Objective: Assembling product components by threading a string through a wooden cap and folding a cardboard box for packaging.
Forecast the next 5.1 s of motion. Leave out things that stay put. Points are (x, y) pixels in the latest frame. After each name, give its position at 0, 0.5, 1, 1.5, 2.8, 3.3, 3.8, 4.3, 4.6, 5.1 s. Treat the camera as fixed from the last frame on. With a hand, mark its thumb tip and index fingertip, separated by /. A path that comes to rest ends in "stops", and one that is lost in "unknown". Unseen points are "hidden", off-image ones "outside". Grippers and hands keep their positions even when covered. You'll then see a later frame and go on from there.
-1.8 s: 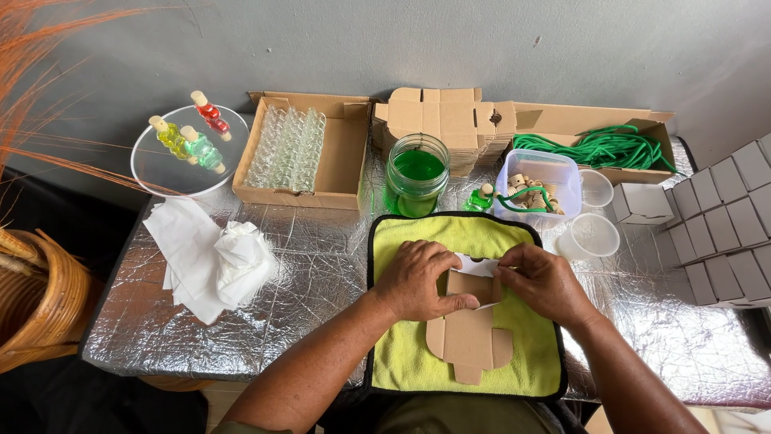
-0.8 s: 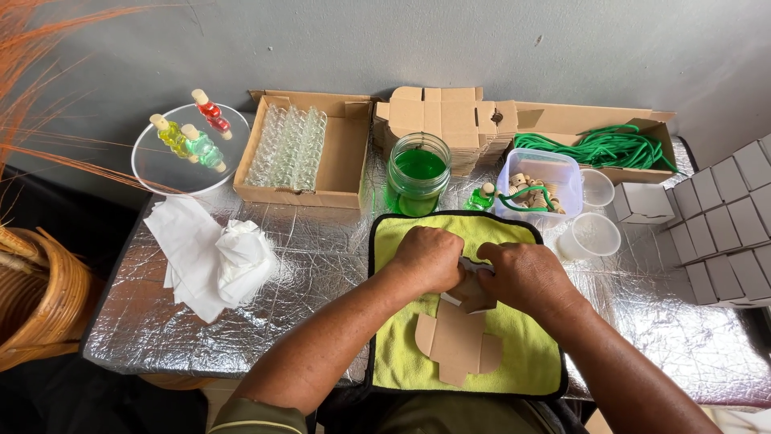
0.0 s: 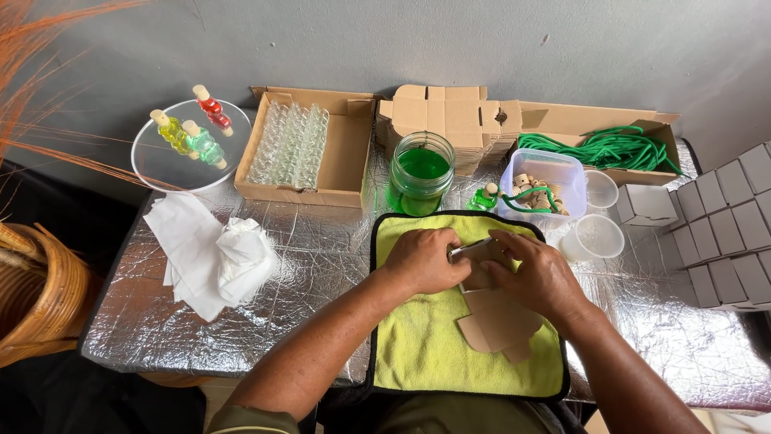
small folding cardboard box: (487, 291) (488, 283) (487, 270) (484, 271) (485, 271) (484, 272) (485, 271) (496, 276) (469, 307) (474, 305)
left hand: (466, 260)/(454, 250) (461, 294)/(458, 264) (483, 298)/(460, 238) (461, 254)/(456, 256) (460, 253)/(456, 260) (461, 252)/(454, 259) (460, 254)/(454, 256) (447, 256)/(468, 235) (412, 312)/(446, 296) (419, 311)/(449, 312)
right hand: (492, 266)/(494, 231) (476, 264)/(472, 242) (478, 260)/(471, 237) (472, 258)/(472, 252) (472, 255)/(469, 257) (470, 256)/(469, 256) (469, 255)/(467, 257) (485, 306)/(477, 298) (492, 331)/(473, 338) (509, 326)/(478, 326)

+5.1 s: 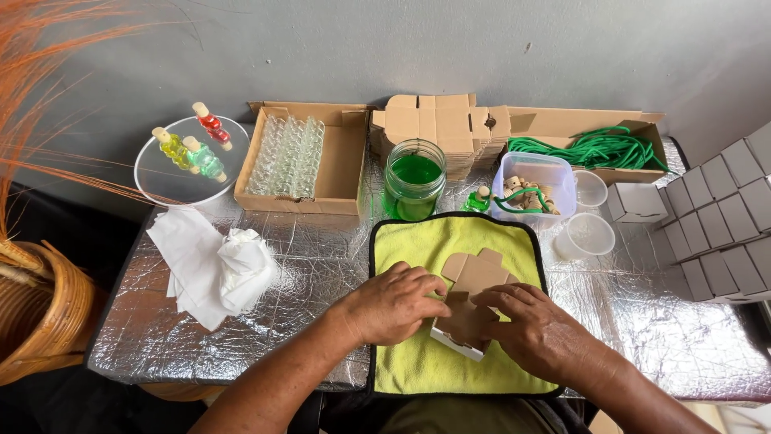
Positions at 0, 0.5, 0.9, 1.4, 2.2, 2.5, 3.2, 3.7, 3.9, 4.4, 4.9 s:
small folding cardboard box: (471, 306) (495, 319) (508, 274) (455, 254) (451, 259) (452, 260) (452, 260) (454, 260) (463, 264) (445, 261) (465, 288)
left hand: (418, 314)/(447, 314) (479, 343)/(471, 357) (507, 311)/(507, 329) (478, 292)/(470, 281) (480, 247)/(475, 250) (480, 248)/(475, 251) (478, 250)/(477, 252) (480, 248)/(477, 252) (483, 251)/(476, 250) (421, 306)/(411, 242) (455, 308)/(441, 291)
right hand: (507, 325)/(476, 326) (526, 312)/(518, 286) (532, 294)/(528, 268) (509, 263)/(501, 252) (491, 251)/(485, 248) (489, 253)/(486, 252) (489, 254)/(485, 255) (492, 254)/(483, 253) (498, 252)/(487, 250) (477, 241)/(468, 228) (500, 295)/(484, 267)

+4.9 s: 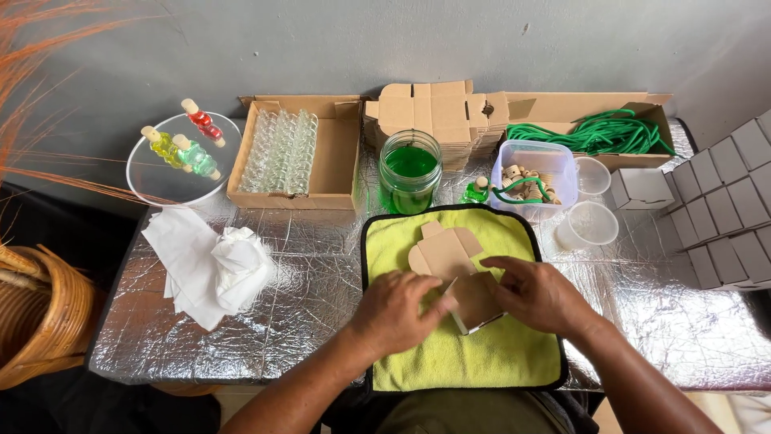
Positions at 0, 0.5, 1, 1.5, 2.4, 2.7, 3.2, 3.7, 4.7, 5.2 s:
small folding cardboard box: (463, 282) (473, 293) (472, 284) (470, 284) (472, 283) (474, 283) (472, 286) (474, 284) (478, 278) (480, 288)
left hand: (453, 303)/(439, 285) (461, 350)/(456, 287) (439, 257)/(429, 242) (448, 254)/(448, 240) (454, 254)/(451, 234) (453, 256)/(448, 235) (453, 258)/(452, 234) (454, 257)/(448, 233) (448, 266)/(444, 240) (460, 307)/(445, 257)
right hand: (499, 288)/(482, 259) (499, 300)/(498, 279) (501, 265)/(493, 249) (495, 270)/(488, 250) (491, 272)/(489, 241) (497, 249)/(492, 231) (487, 252)/(476, 225) (488, 249)/(478, 226) (503, 259)/(495, 227) (496, 292)/(491, 229)

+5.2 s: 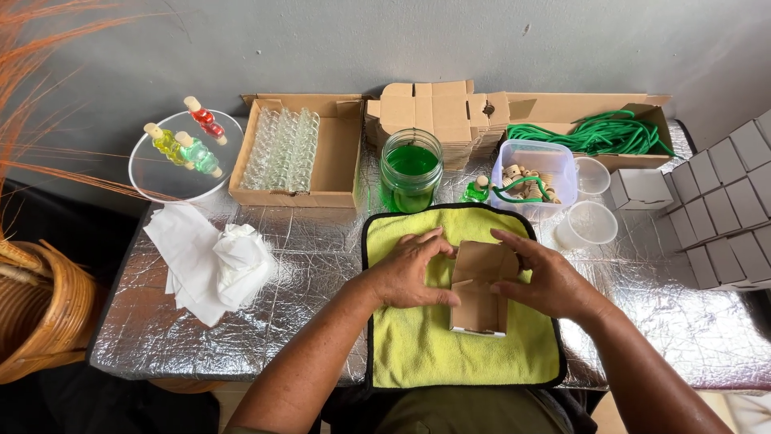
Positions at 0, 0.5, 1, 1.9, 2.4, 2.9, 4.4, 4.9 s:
small folding cardboard box: (481, 288) (479, 268) (478, 267) (475, 260) (476, 270) (476, 270) (475, 261) (476, 261)
small green bottle with wooden cap and green cord: (476, 190) (476, 190) (476, 190) (472, 189) (478, 225) (474, 241) (479, 277) (481, 278)
left hand: (460, 306)/(446, 257) (459, 278)/(448, 248) (454, 275)/(447, 243) (451, 265)/(438, 223) (472, 255)/(459, 215) (474, 239)/(470, 229) (474, 311)/(460, 273) (479, 320)/(470, 276)
right hand: (496, 292)/(492, 230) (493, 260)/(496, 214) (497, 263)/(501, 214) (475, 189)/(469, 174) (485, 221)/(467, 209) (495, 232)/(486, 217) (484, 293)/(477, 270) (495, 278)/(489, 268)

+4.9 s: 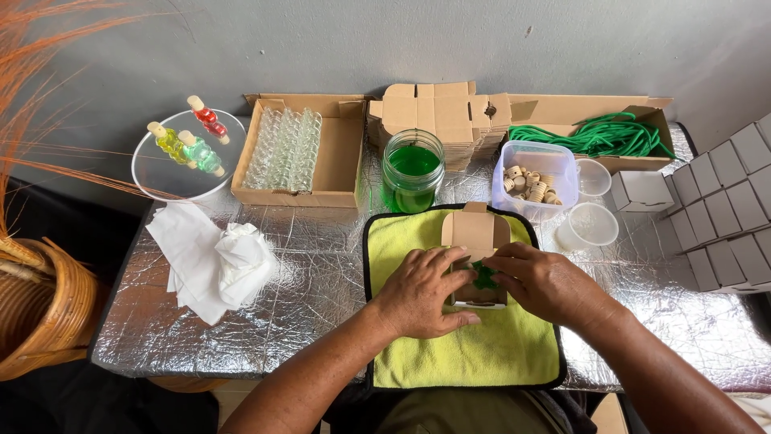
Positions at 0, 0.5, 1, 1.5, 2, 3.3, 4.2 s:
left hand: (480, 319)/(471, 275) (481, 326)/(477, 272) (486, 327)/(480, 262) (497, 318)/(483, 268) (473, 296)/(478, 278) (480, 318)/(459, 301) (485, 308)/(470, 294)
right hand: (496, 277)/(490, 267) (506, 284)/(496, 268) (518, 304)/(494, 293) (509, 293)/(502, 285) (494, 299)/(487, 288) (492, 309)/(489, 295) (502, 284)/(498, 282)

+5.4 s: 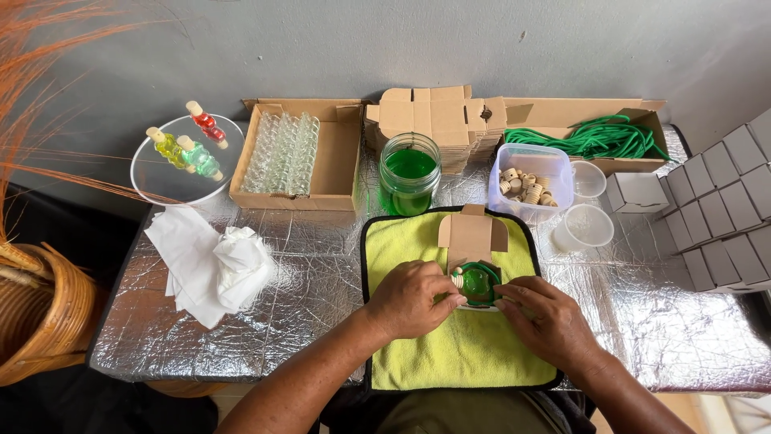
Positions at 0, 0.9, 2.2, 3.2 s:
left hand: (461, 300)/(453, 298) (462, 313)/(453, 266) (462, 316)/(443, 257) (462, 323)/(441, 242)
right hand: (500, 305)/(496, 286) (492, 319)/(498, 271) (494, 256)/(505, 220) (503, 250)/(492, 247)

